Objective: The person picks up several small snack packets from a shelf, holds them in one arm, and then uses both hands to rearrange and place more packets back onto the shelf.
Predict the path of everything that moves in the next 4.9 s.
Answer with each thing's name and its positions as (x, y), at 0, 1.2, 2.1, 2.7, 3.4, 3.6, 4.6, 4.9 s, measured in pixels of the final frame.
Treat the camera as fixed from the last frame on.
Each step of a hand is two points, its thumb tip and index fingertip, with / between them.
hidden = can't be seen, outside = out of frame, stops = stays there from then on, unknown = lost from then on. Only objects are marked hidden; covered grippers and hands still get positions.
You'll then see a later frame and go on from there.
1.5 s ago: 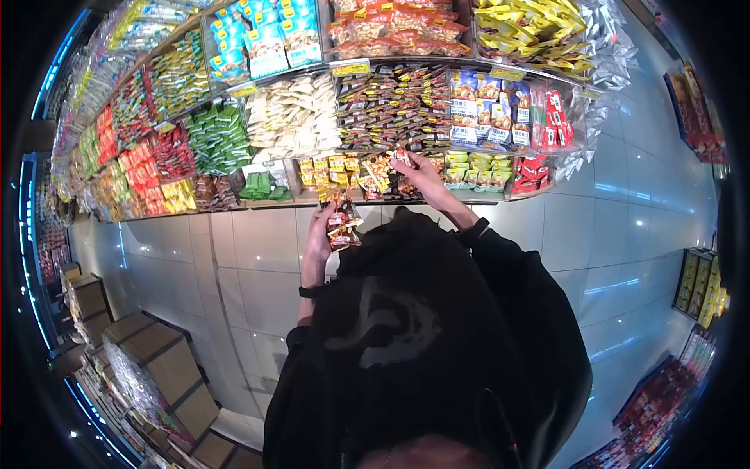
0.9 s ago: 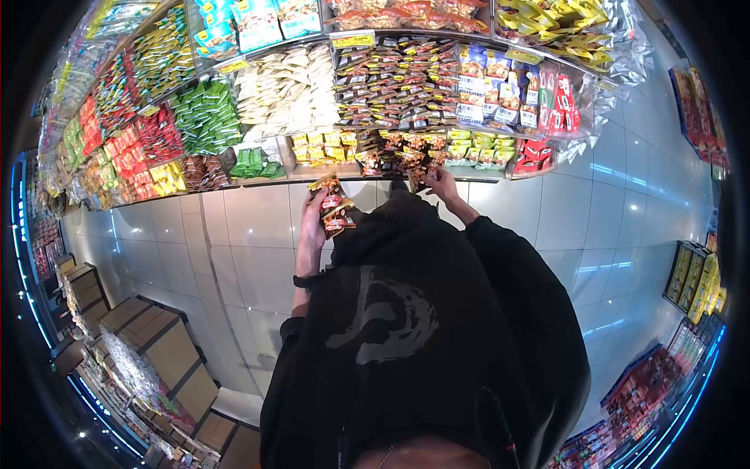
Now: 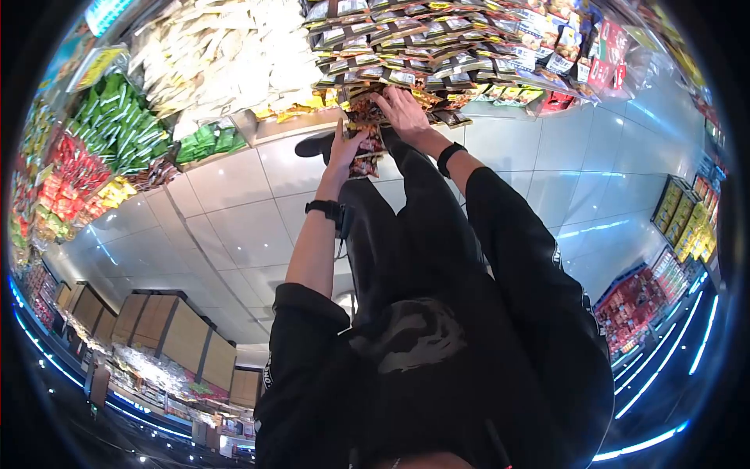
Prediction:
stack of brown and yellow snack packets: (364, 147) (362, 140) (383, 201) (363, 226) (359, 233) stops
brown nut snack packet: (373, 107) (391, 113) (421, 144) (433, 99) (427, 108) (428, 110) (426, 104) hidden
left hand: (367, 133)/(347, 121) (367, 129)/(348, 110) (393, 191)/(379, 161) (363, 223)/(362, 207) (357, 230)/(357, 217) (356, 227)/(357, 215) (358, 231)/(357, 220) (359, 232)/(359, 221)
right hand: (391, 113)/(375, 93) (405, 131)/(393, 114) (435, 143)/(438, 140) (427, 108)/(436, 94) (424, 112)/(435, 97) (427, 117)/(434, 107) (430, 116)/(429, 97) (417, 118)/(433, 106)

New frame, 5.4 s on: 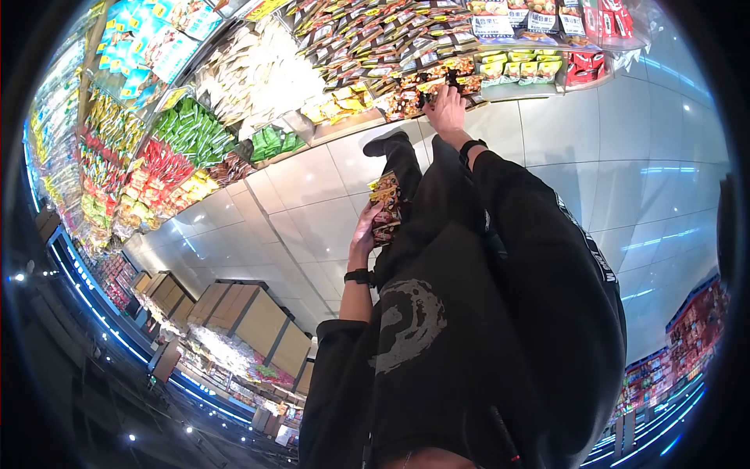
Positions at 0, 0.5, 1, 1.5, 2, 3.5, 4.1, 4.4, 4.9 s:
brown and red snack packet: hidden hidden hidden hidden hidden (434, 109) (447, 113) (408, 108) (405, 102)
right hand: (430, 105)/(442, 92) (433, 103)/(441, 91) (481, 107)/(476, 98) (483, 92)/(482, 89) (473, 86)/(472, 81) (445, 104)/(446, 101) (454, 92)/(455, 95) (413, 97)/(416, 99) (401, 112)/(404, 106)

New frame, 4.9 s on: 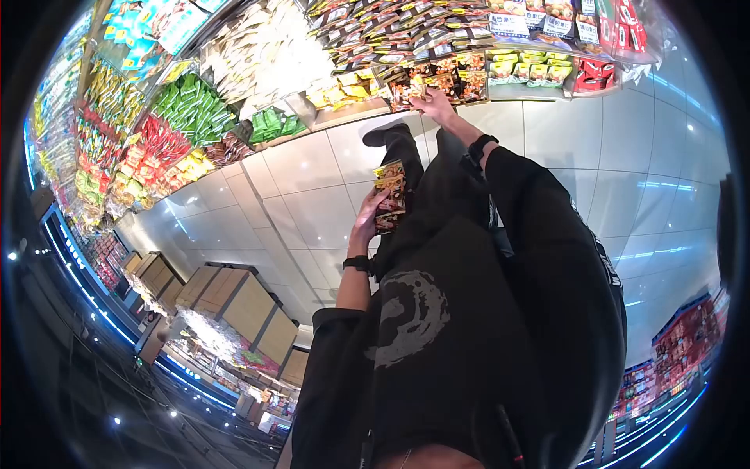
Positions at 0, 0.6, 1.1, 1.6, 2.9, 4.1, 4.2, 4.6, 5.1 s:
stack of brown and yellow snack packets: (390, 196) (371, 192) (362, 188) (364, 188) (387, 194) stops
brown and red snack packet: (411, 89) (390, 83) (394, 79) hidden hidden hidden hidden hidden hidden
left hand: (388, 189)/(393, 185) (367, 186)/(372, 183) (358, 182)/(364, 180) (362, 183)/(368, 180) (383, 188)/(388, 186) stops
right hand: (407, 99)/(410, 93) (381, 81)/(391, 75) (397, 76)/(414, 82) (384, 71)/(393, 78) (418, 64)/(422, 62) (413, 75)/(420, 81) (413, 75)/(420, 80) (408, 96)/(413, 93) (377, 100)/(375, 102)

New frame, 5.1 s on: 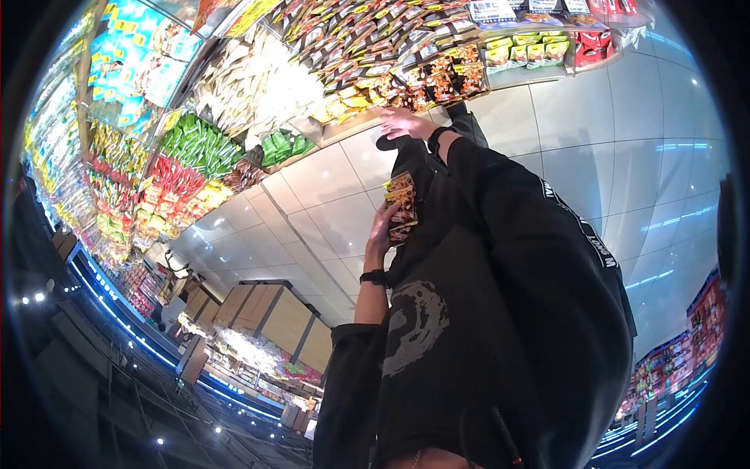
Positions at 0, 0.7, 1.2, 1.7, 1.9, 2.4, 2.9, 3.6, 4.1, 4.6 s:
right hand: (378, 113)/(378, 115) (384, 131)/(387, 102) (385, 128)/(386, 115) (422, 127)/(416, 115) (423, 124)/(417, 108) (422, 123)/(419, 100) (422, 120)/(420, 102) (421, 117)/(415, 101) (429, 118)/(420, 106) (401, 112)/(400, 115)

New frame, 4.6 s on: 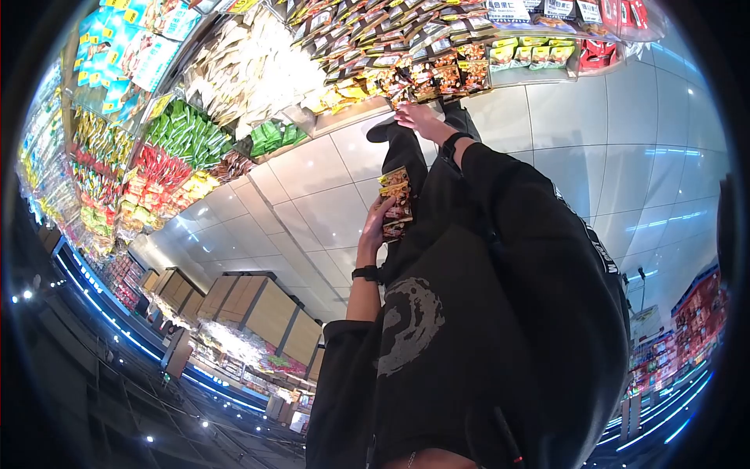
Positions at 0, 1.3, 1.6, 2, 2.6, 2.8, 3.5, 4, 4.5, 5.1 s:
right hand: (400, 104)/(398, 107) (406, 109)/(407, 106) (387, 120)/(380, 97) (377, 119)/(373, 92) (379, 109)/(379, 102) (390, 91)/(391, 99) (390, 99)/(390, 109) (415, 75)/(414, 86) (404, 78)/(413, 84) (446, 87)/(456, 85)

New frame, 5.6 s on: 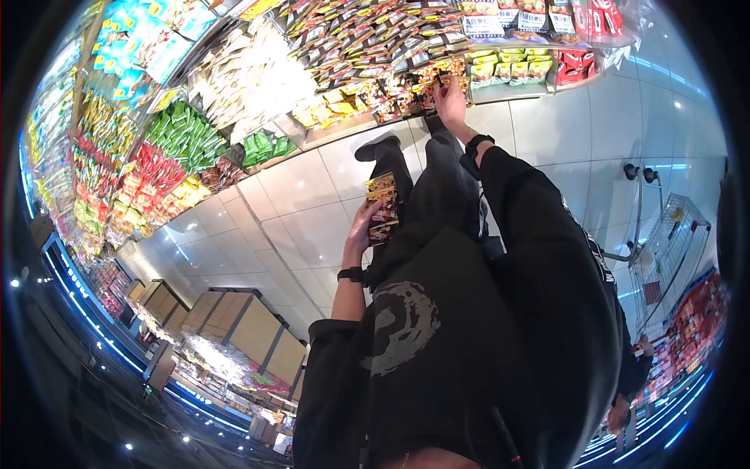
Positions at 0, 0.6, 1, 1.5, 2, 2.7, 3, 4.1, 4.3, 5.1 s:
stack of brown and yellow snack packets: (383, 208) (386, 209) (386, 208) (387, 208) (387, 207) (389, 207) (390, 201) (386, 194) (394, 212) (368, 205)
brown snack packet with white label: hidden hidden hidden hidden hidden (422, 71) (437, 74) (447, 162) (435, 180) (369, 164)
left hand: (381, 202)/(385, 197) (381, 203)/(385, 198) (384, 201)/(388, 197) (384, 203)/(388, 199) (384, 203)/(388, 198) (387, 200)/(390, 197) (387, 194)/(390, 192) (372, 171)/(392, 178) (381, 191)/(406, 191) (351, 195)/(371, 185)
right hand: (436, 86)/(443, 80) (431, 66)/(433, 62) (439, 76)/(441, 75) (428, 66)/(430, 65) (428, 94)/(434, 97) (423, 60)/(426, 65) (447, 84)/(447, 88) (458, 158)/(456, 161) (445, 177)/(439, 184) (417, 65)/(417, 68)

